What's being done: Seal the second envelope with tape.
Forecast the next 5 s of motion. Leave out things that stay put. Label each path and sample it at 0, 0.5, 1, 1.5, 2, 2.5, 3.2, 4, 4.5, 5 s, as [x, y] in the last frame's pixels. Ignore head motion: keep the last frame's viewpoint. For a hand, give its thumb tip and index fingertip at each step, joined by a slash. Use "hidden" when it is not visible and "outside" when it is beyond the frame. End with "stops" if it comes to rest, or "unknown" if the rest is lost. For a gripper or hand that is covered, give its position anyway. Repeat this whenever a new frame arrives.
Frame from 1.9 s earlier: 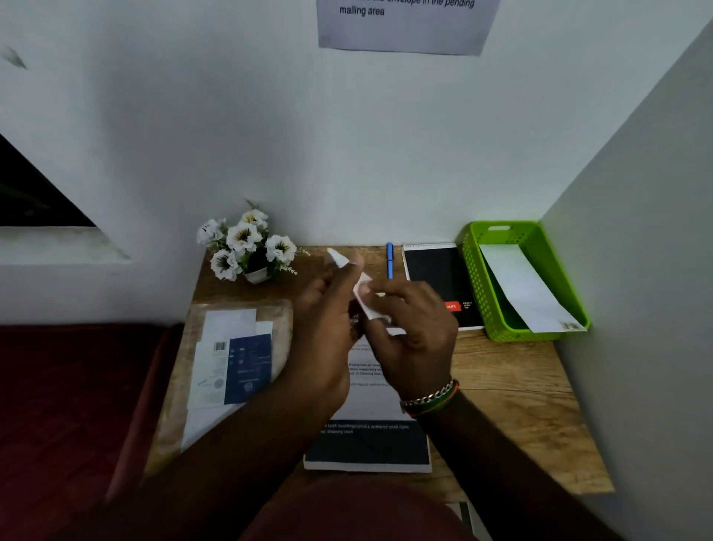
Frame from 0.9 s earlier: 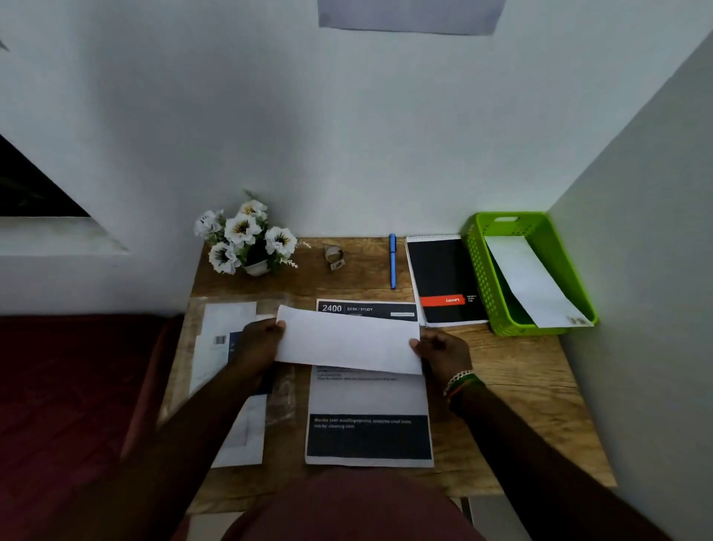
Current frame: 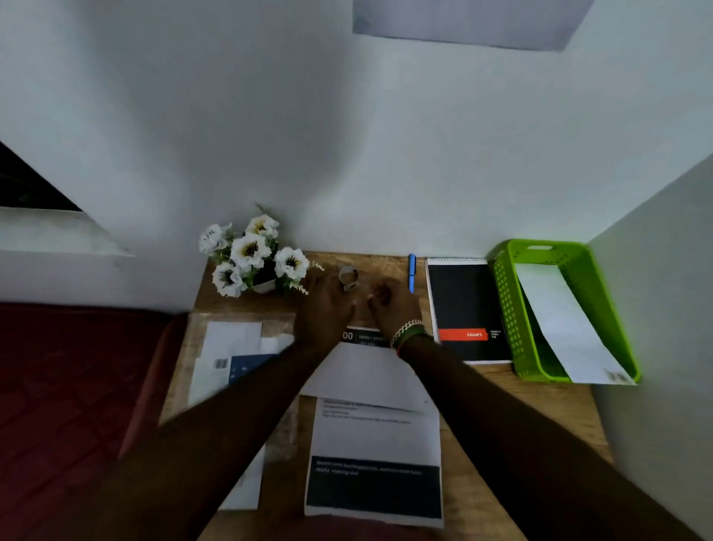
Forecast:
small clear tape roll: [348, 276] [349, 273] [354, 309] [346, 288] [352, 277] stops
postage stamp: hidden hidden hidden [393, 288] [409, 309] [429, 381] [416, 364] stops
left hand: [352, 304]/[338, 280] [359, 275]/[343, 274] [354, 329]/[356, 300] [351, 304]/[347, 283] [372, 311]/[349, 270] [388, 409]/[381, 366] [407, 392]/[401, 355] stops
right hand: [370, 296]/[374, 287] [360, 272]/[360, 275] [373, 299]/[364, 300] [398, 287]/[397, 286] [418, 308]/[415, 308] [434, 381]/[433, 375] [422, 358]/[425, 360] [418, 359]/[421, 361] [418, 359]/[421, 360] [415, 361]/[428, 360]

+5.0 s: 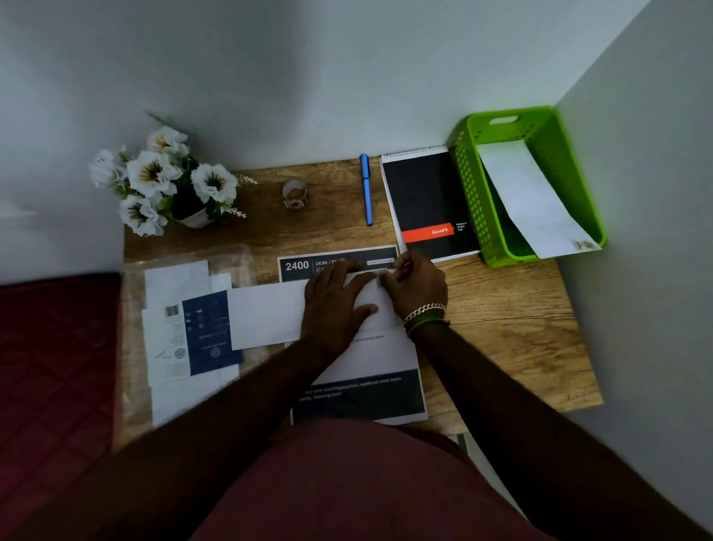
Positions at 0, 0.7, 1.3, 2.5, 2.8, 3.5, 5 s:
left hand: [377, 304]/[370, 270] [377, 302]/[368, 271] [377, 303]/[368, 270] [378, 303]/[372, 272] [375, 277]/[370, 273] [376, 292]/[370, 275] [378, 292]/[369, 265]
right hand: [381, 272]/[394, 268] [384, 296]/[388, 284] [380, 286]/[384, 284] [386, 269]/[390, 272] [399, 262]/[401, 272] [385, 285]/[394, 282] [384, 269]/[394, 278]

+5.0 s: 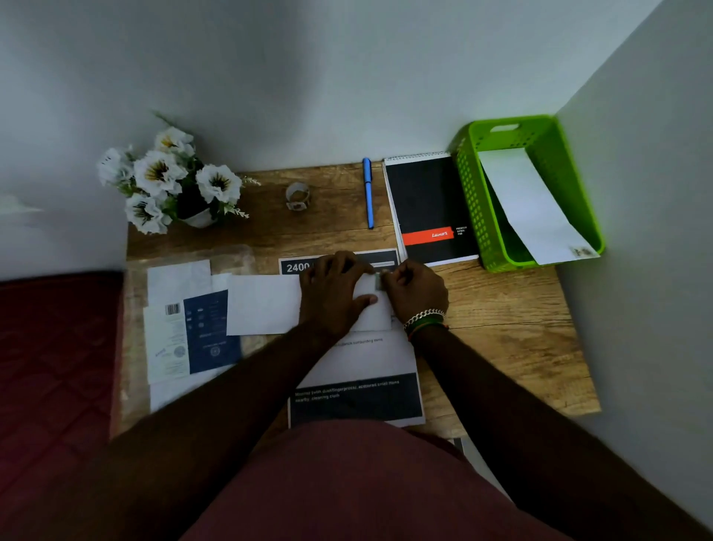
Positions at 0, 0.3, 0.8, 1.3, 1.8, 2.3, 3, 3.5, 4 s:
right hand: [383, 271]/[394, 281] [388, 275]/[396, 281] [387, 286]/[395, 284] [381, 287]/[393, 289] [377, 287]/[391, 287] [384, 288]/[394, 289] [388, 276]/[396, 280] [387, 296]/[394, 288] [379, 279]/[393, 282]

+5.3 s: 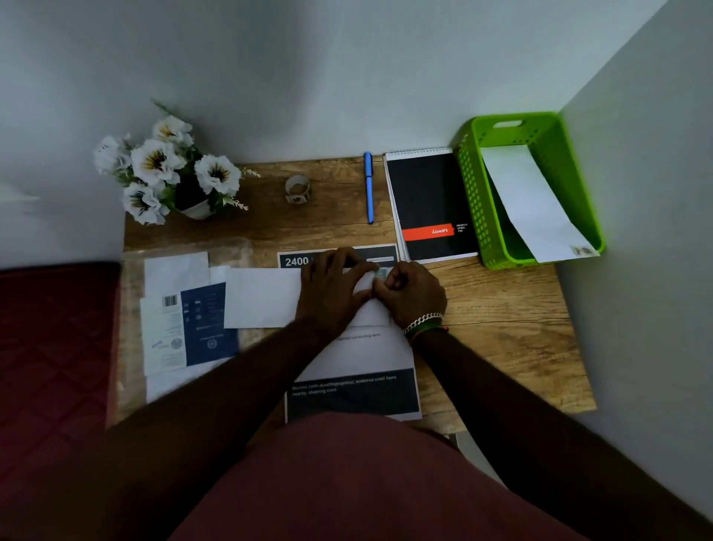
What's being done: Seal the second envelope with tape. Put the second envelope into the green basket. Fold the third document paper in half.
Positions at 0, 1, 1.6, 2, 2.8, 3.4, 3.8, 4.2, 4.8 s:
white envelope: [308, 297] [308, 297] [311, 301] [354, 285] [538, 203] stops
postage stamp: [381, 274] [382, 278] [381, 282] [435, 294] [592, 243] [584, 246] stops
printed document sheet: [348, 332] [348, 332] [348, 332] [348, 332] [348, 332] [348, 332] [348, 332] [340, 337] [333, 349]
left hand: [376, 285]/[372, 264] [375, 293]/[372, 263] [265, 302]/[226, 273] [279, 250]/[271, 237] [553, 245]/[565, 220] [557, 253]/[560, 225] [345, 268]/[323, 231] [313, 302]/[292, 240] [314, 310]/[297, 298]
right hand: [376, 280]/[392, 288] [383, 278]/[392, 282] [379, 307]/[391, 294] [425, 313]/[432, 306] [570, 240]/[575, 252] [590, 265]/[586, 285] [405, 294]/[413, 277] [367, 291]/[371, 239] [368, 306]/[361, 290]

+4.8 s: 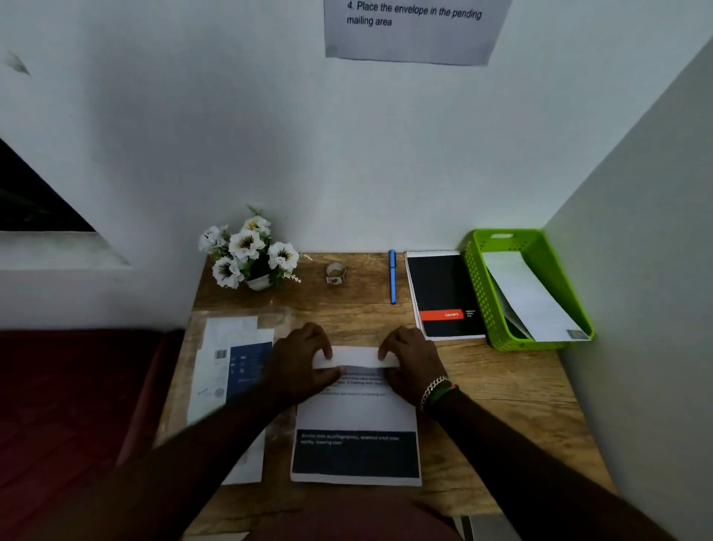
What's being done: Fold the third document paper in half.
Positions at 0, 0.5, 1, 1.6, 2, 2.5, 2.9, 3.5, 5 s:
printed document sheet: [356, 408] [359, 412] [355, 407] [361, 406] [360, 401] [366, 401] [366, 401] [366, 394] [370, 379]
left hand: [343, 370]/[329, 359] [338, 376]/[337, 348] [364, 340]/[360, 341] [335, 341]/[333, 347] [332, 346]/[329, 349] [346, 403]/[342, 387] [346, 395]/[350, 370] [369, 352]/[368, 357] [338, 381]/[331, 370]
right hand: [388, 374]/[383, 357] [369, 357]/[372, 346] [369, 344]/[367, 346] [374, 342]/[375, 345] [409, 350]/[413, 348] [421, 400]/[420, 393] [386, 376]/[388, 356] [367, 358]/[373, 362] [417, 376]/[416, 372]

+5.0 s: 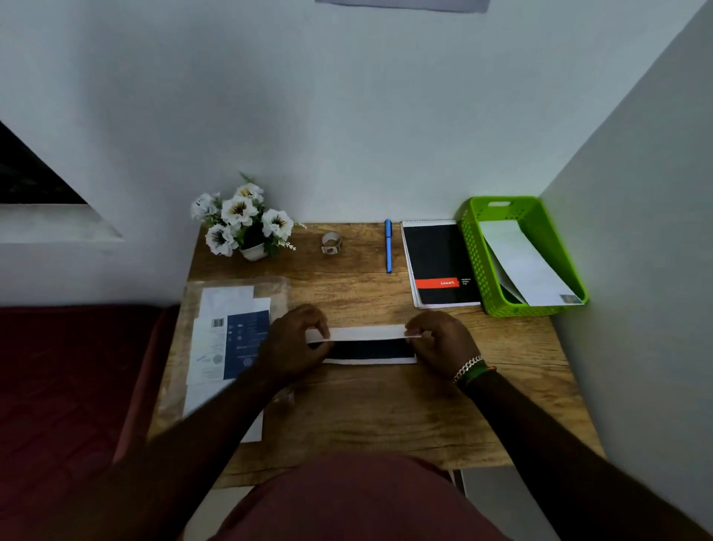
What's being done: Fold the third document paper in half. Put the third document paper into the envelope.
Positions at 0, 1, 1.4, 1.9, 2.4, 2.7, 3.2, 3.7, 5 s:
printed document sheet: [365, 344] [364, 335] [364, 334] [367, 329] [368, 330] [360, 330] stops
left hand: [333, 346]/[327, 335] [360, 312]/[359, 308] [333, 312]/[327, 320] [343, 307]/[342, 313] [342, 322]/[338, 301] [368, 355]/[356, 318] [362, 358]/[358, 316] [287, 399]/[283, 377] [201, 431]/[194, 392]
right hand: [411, 340]/[411, 336] [364, 313]/[366, 317] [391, 314]/[395, 318] [389, 310]/[392, 312] [418, 317]/[417, 307] [369, 354]/[367, 320] [391, 345]/[395, 313] [388, 352]/[391, 316] [229, 421]/[226, 402]

